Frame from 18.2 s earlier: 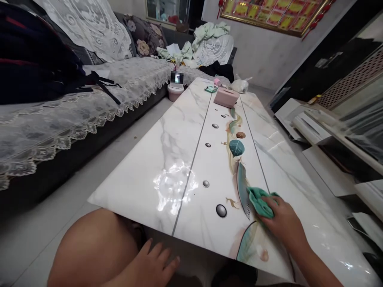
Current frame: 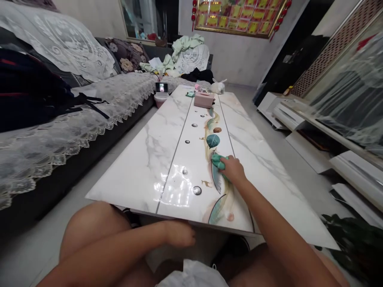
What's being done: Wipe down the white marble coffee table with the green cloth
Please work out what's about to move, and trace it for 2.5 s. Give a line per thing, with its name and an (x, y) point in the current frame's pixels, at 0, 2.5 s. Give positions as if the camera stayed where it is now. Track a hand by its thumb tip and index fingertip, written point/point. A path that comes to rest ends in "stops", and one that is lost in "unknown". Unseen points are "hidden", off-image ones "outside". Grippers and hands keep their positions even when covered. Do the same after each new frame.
green cleaning cloth: (218, 162) (260, 206)
left hand: (184, 245)/(182, 248) (174, 270)/(180, 257)
right hand: (221, 169)/(220, 162) (263, 218)/(258, 206)

